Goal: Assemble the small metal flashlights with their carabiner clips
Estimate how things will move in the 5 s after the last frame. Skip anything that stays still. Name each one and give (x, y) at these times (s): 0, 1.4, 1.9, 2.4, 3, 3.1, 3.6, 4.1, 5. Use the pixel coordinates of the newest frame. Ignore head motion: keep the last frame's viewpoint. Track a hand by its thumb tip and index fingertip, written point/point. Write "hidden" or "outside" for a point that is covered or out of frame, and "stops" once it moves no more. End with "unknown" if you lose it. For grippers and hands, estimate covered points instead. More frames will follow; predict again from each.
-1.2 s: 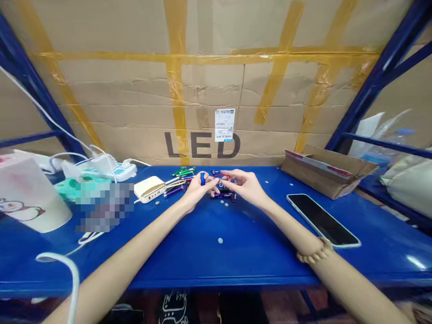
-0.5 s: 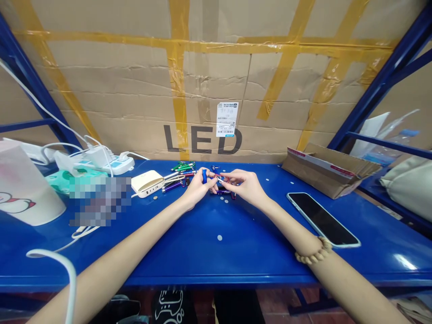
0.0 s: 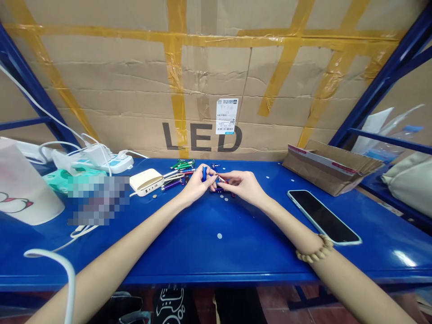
left hand: (219, 174)/(209, 174) (221, 179)/(209, 174) (222, 183)/(209, 176) (221, 183)/(209, 175) (221, 174)/(206, 173) (220, 172)/(207, 173) (218, 170)/(206, 173) (221, 173)/(207, 173) (221, 175)/(206, 174)
right hand: (220, 183)/(217, 177) (220, 182)/(218, 180) (222, 185)/(219, 181) (222, 181)/(217, 180) (224, 181)/(218, 181) (225, 181)/(219, 181) (226, 182)/(220, 185) (223, 180)/(218, 171) (223, 176)/(218, 172)

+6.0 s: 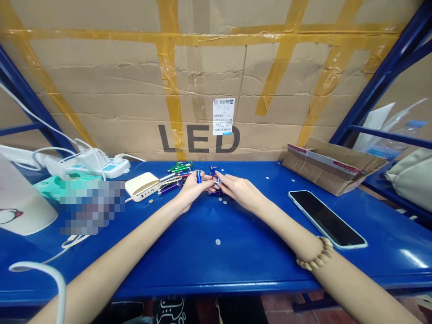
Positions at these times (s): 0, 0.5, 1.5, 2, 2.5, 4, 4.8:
blue metal mini flashlight: (198, 176) (197, 177) (200, 179) (200, 178) (210, 188) (207, 183) (213, 189)
left hand: (218, 181)/(204, 177) (215, 183)/(201, 177) (217, 185)/(204, 179) (221, 186)/(204, 179) (230, 202)/(213, 189) (218, 185)/(210, 179) (222, 188)/(220, 188)
right hand: (219, 185)/(213, 173) (219, 187)/(210, 173) (218, 186)/(216, 188) (219, 182)/(212, 180) (225, 176)/(218, 172) (216, 183)/(216, 184) (220, 178)/(219, 179)

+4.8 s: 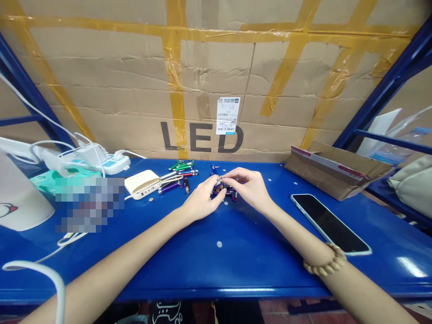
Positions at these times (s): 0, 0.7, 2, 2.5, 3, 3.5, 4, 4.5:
blue metal mini flashlight: (215, 189) hidden (187, 156) hidden hidden hidden hidden (201, 171)
silver carabiner clip with end cap: (221, 182) (221, 181) (221, 179) (221, 179) (229, 182) (231, 183) (230, 185) (218, 181)
left hand: (225, 189)/(223, 189) (219, 191)/(225, 188) (186, 151)/(192, 155) (188, 155)/(191, 161) (189, 155)/(193, 161) (190, 155)/(194, 160) (195, 158)/(197, 162) (217, 167)/(207, 174)
right hand: (224, 178)/(222, 180) (226, 187)/(229, 199) (236, 173)/(233, 169) (227, 183)/(221, 178) (231, 181)/(228, 183) (237, 179)/(233, 183) (236, 183)/(233, 185) (221, 179)/(220, 186)

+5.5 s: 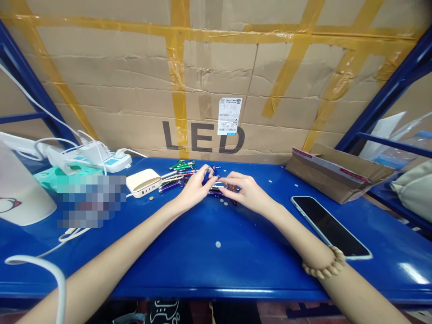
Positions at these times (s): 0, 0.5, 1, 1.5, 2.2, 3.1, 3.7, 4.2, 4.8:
blue metal mini flashlight: (206, 176) (205, 176) (204, 174) (205, 176) (206, 177) (216, 186) (185, 159) (170, 151) hidden
silver carabiner clip with end cap: (219, 183) (225, 176) (221, 181) (218, 184) (219, 183) (221, 179) (223, 173) (222, 177) (222, 178)
left hand: (217, 176)/(210, 179) (223, 176)/(209, 177) (223, 176)/(210, 176) (219, 178)/(211, 178) (218, 179)/(212, 179) (222, 190)/(224, 184) (199, 162)/(191, 162) (180, 153)/(174, 153) (170, 176)/(174, 170)
right hand: (221, 190)/(218, 189) (222, 177)/(216, 181) (224, 185)/(212, 175) (221, 190)/(218, 189) (221, 186)/(219, 190) (226, 179)/(220, 174) (228, 179)/(221, 173) (227, 180)/(220, 176) (226, 182)/(220, 178)

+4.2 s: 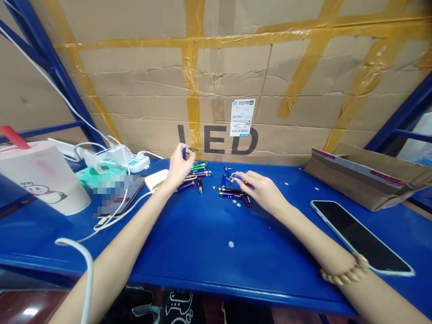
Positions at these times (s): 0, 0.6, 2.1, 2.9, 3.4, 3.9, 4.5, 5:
blue metal mini flashlight: (184, 152) hidden (184, 172) (188, 164) (211, 175) (210, 174) (214, 178) (223, 189)
silver carabiner clip with end cap: (234, 177) (234, 179) (231, 183) (221, 191) (224, 203) (225, 216) stops
left hand: (193, 155)/(188, 154) (184, 176)/(187, 171) (181, 180)/(184, 174) (202, 181)/(192, 170) (228, 193)/(215, 178) (227, 189)/(214, 176) (232, 193)/(218, 179) (236, 194)/(231, 194)
right hand: (239, 181)/(232, 176) (238, 183)/(232, 179) (235, 187)/(232, 182) (231, 197)/(227, 195) (229, 202)/(225, 181) (231, 190)/(224, 185) (239, 185)/(229, 186) (231, 183)/(230, 187)

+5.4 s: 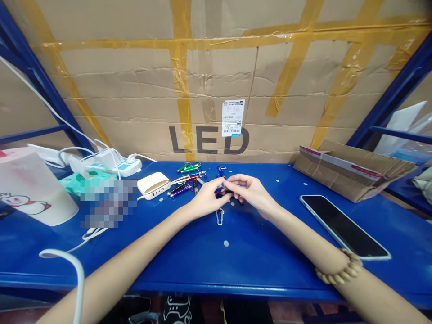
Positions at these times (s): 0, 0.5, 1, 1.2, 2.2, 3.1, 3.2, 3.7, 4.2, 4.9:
blue metal mini flashlight: (219, 191) hidden hidden hidden (211, 178) (212, 180) (212, 181) (214, 184) (215, 182) (221, 190)
silver carabiner clip with end cap: (220, 216) (220, 217) (229, 182) (236, 181) (225, 182) (226, 183) (227, 183) (227, 185) (228, 186) (234, 182)
left hand: (231, 194)/(226, 194) (207, 169)/(206, 178) (223, 175)/(219, 185) (225, 176)/(221, 187) (225, 175)/(216, 180) (225, 176)/(216, 181) (225, 178)/(216, 183) (227, 182)/(220, 187) (228, 180)/(220, 184) (241, 200)/(224, 191)
right hand: (225, 182)/(225, 182) (219, 207)/(217, 201) (230, 178)/(231, 180) (234, 173)/(229, 172) (230, 186)/(223, 180) (228, 185)/(220, 178) (227, 187)/(219, 180) (228, 192)/(223, 193) (227, 188)/(226, 192) (234, 185)/(231, 187)

